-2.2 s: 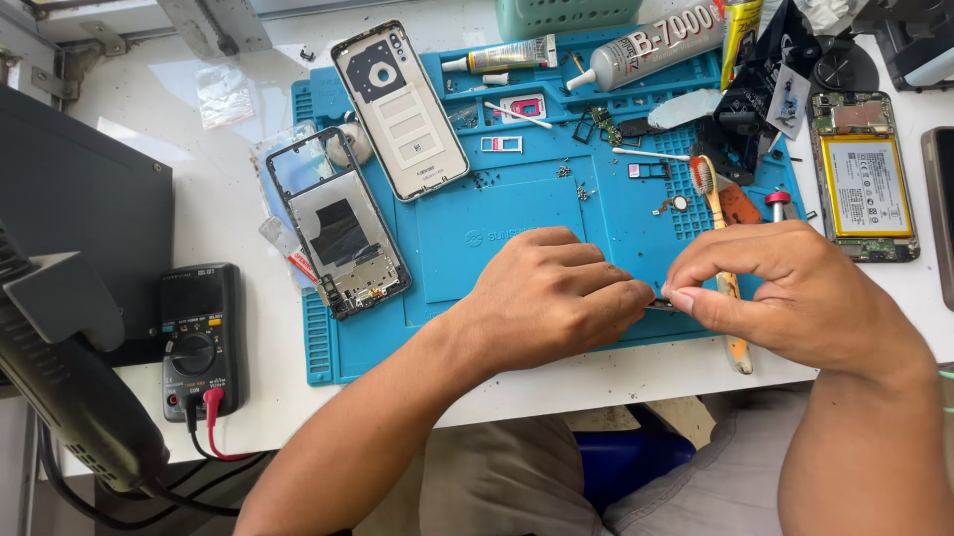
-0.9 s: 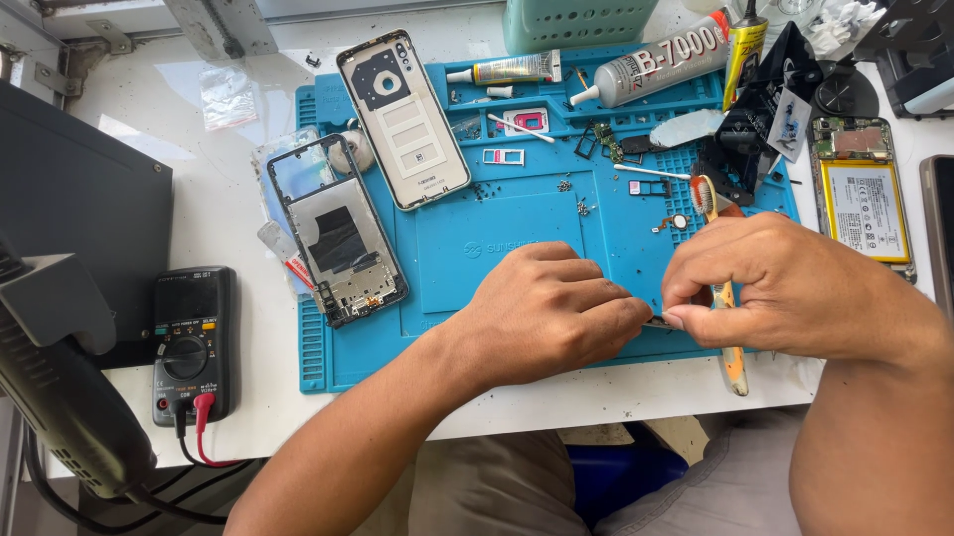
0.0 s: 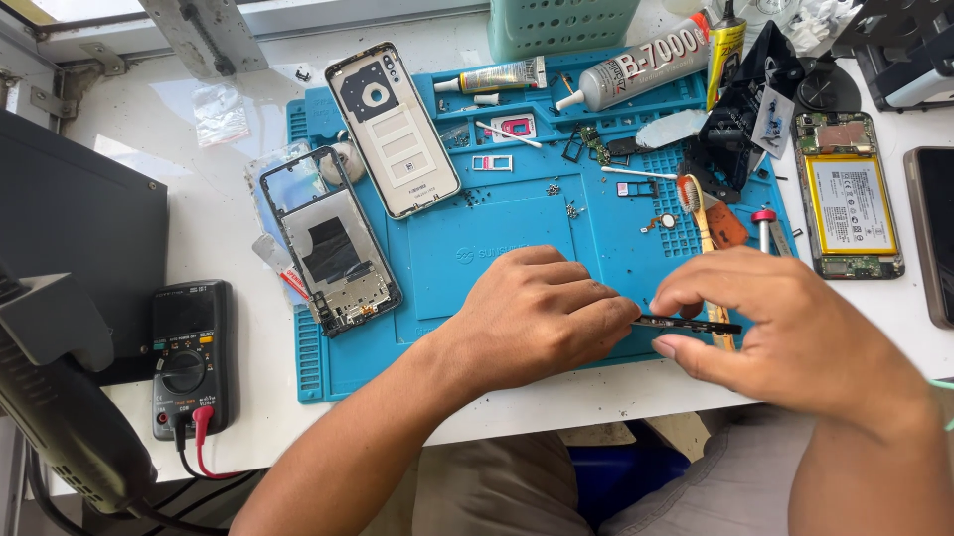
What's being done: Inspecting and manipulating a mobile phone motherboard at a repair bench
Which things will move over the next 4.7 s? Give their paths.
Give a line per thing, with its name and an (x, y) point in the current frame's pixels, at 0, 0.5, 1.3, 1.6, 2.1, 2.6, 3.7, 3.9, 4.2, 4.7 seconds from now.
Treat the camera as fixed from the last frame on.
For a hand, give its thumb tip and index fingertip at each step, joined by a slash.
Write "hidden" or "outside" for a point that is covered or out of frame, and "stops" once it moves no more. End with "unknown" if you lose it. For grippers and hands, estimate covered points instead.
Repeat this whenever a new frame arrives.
left hand: (629, 311)/(623, 317) (632, 313)/(624, 319) (637, 315)/(624, 321) (634, 317)/(623, 321) (634, 315)/(624, 319) (629, 309)/(620, 319) (621, 301)/(598, 327) (622, 302)/(602, 325) (621, 301)/(609, 321) (617, 295)/(610, 316)
right hand: (661, 349)/(658, 318) (652, 332)/(662, 323) (659, 332)/(662, 322) (660, 334)/(662, 318) (661, 339)/(662, 317) (656, 331)/(662, 324) (678, 334)/(669, 319) (669, 326)/(666, 318) (674, 326)/(667, 316) (688, 316)/(671, 307)

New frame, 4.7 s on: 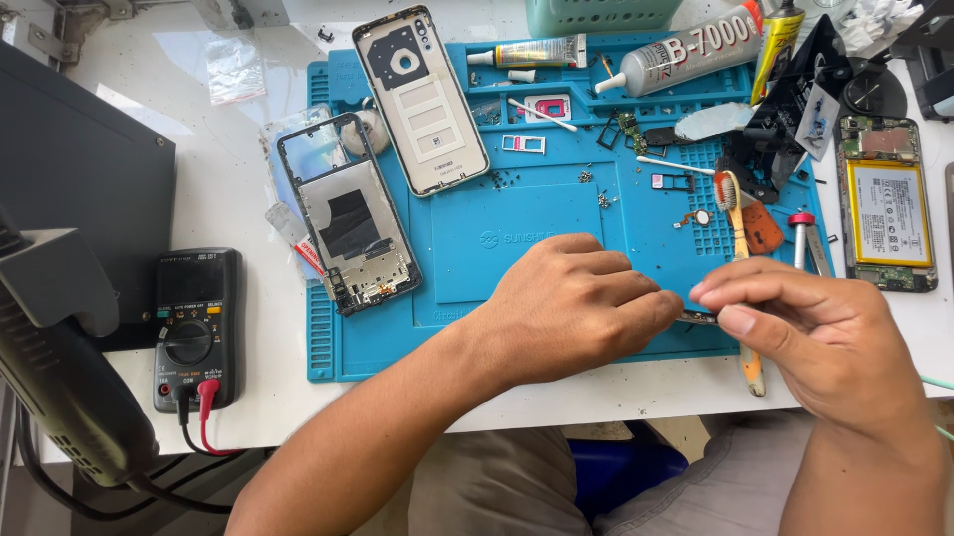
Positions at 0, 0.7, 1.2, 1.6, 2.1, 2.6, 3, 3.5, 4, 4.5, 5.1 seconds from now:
phone chassis with exposed motherboard: (695, 317) (706, 305) (709, 306) (710, 310) (709, 310) (709, 310) (710, 315) (712, 308) stops
left hand: (661, 291)/(651, 312) (681, 300)/(672, 297) (680, 300)/(675, 293) (681, 309)/(681, 291) (679, 310)/(683, 290) (682, 312)/(686, 290) (686, 312)/(687, 294) (684, 302)/(687, 284) stops
right hand: (725, 317)/(707, 306) (736, 309)/(738, 283) (739, 305)/(737, 285) (743, 303)/(740, 289) (745, 301)/(737, 296) (751, 301)/(743, 306) (755, 304)/(753, 309) (762, 297)/(758, 297) (759, 301)/(749, 301) (759, 293)/(750, 293) (768, 293)/(759, 295)

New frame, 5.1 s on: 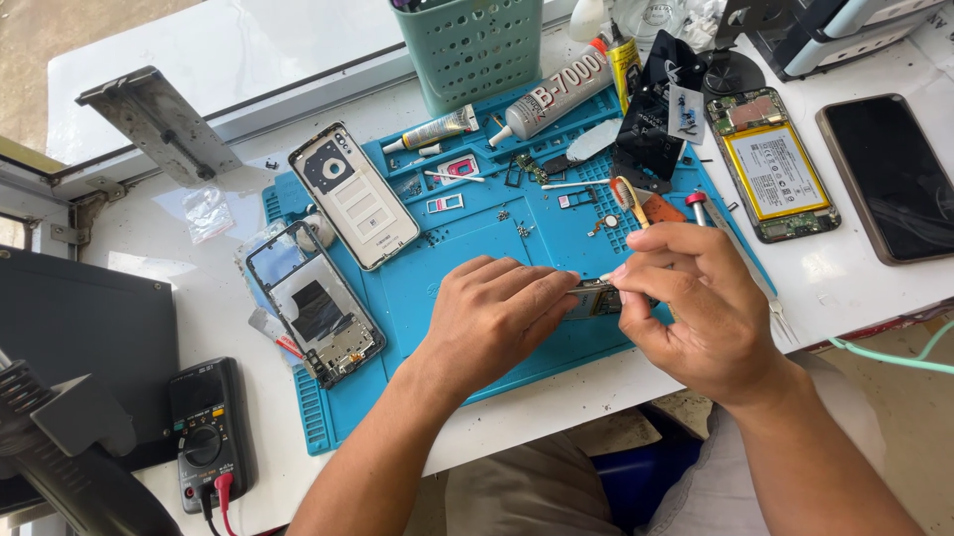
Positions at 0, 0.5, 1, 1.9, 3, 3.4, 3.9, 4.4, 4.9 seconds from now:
right hand: (636, 275)/(621, 279) (625, 274)/(624, 269) (616, 283)/(606, 251) (606, 276)/(597, 283) (608, 282)/(598, 288) (608, 284)/(598, 289) (612, 279)/(599, 288) (622, 280)/(620, 271) (621, 280)/(612, 269)

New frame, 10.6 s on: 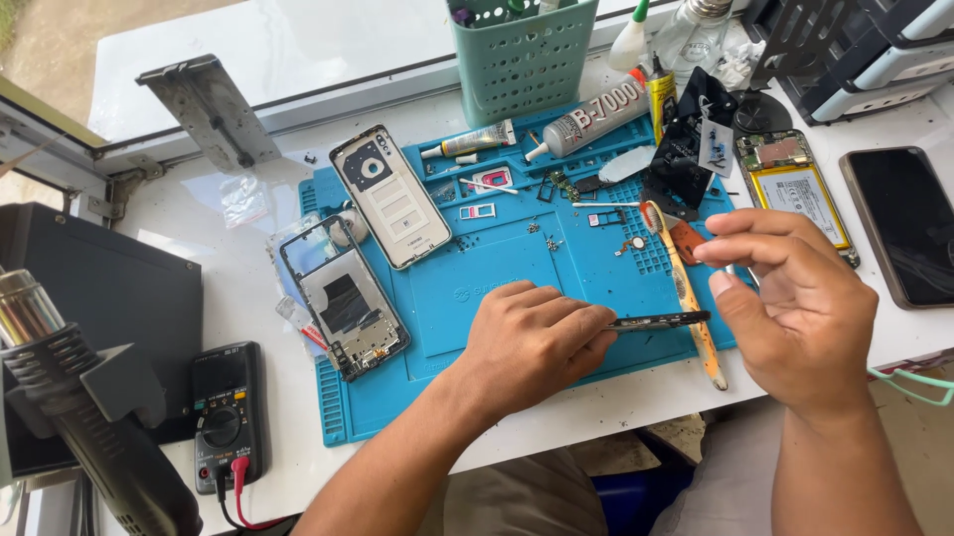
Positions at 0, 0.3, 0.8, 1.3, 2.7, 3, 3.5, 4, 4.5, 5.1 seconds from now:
left hand: (613, 328)/(606, 324) (607, 323)/(600, 326) (589, 321)/(593, 329) (590, 320)/(596, 324) (593, 320)/(598, 326) (593, 319)/(598, 324) (591, 321)/(598, 324) (590, 314)/(597, 314) (603, 307)/(596, 308) (602, 310)/(609, 296)
right hand: (715, 270)/(711, 252) (603, 231)/(569, 213) (537, 193)/(524, 178) (525, 199)/(495, 185) (532, 184)/(503, 167) (529, 182)/(502, 165) (537, 177)/(511, 177) (604, 195)/(572, 198) (664, 327)/(647, 304) (644, 316)/(627, 306)

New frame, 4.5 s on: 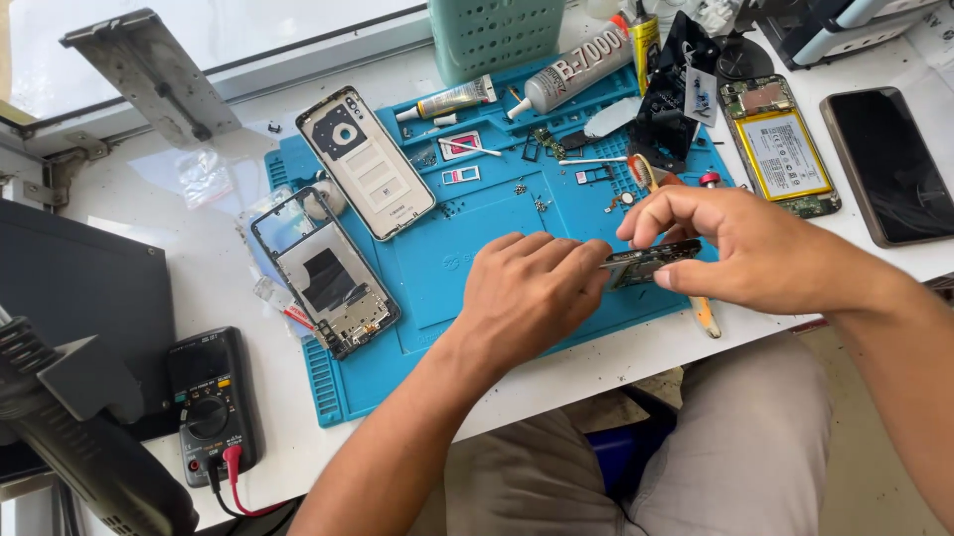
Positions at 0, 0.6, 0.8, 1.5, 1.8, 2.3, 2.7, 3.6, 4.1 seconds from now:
left hand: (602, 261)/(596, 262) (600, 265)/(607, 249) (600, 264)/(607, 251) (603, 263)/(609, 252) (602, 262)/(611, 251) (607, 271)/(607, 263) stops
right hand: (663, 278)/(645, 256) (643, 268)/(625, 259) (642, 270)/(624, 261) (645, 277)/(631, 260) (659, 282)/(629, 256) (685, 254)/(679, 221) (663, 264)/(649, 241) stops

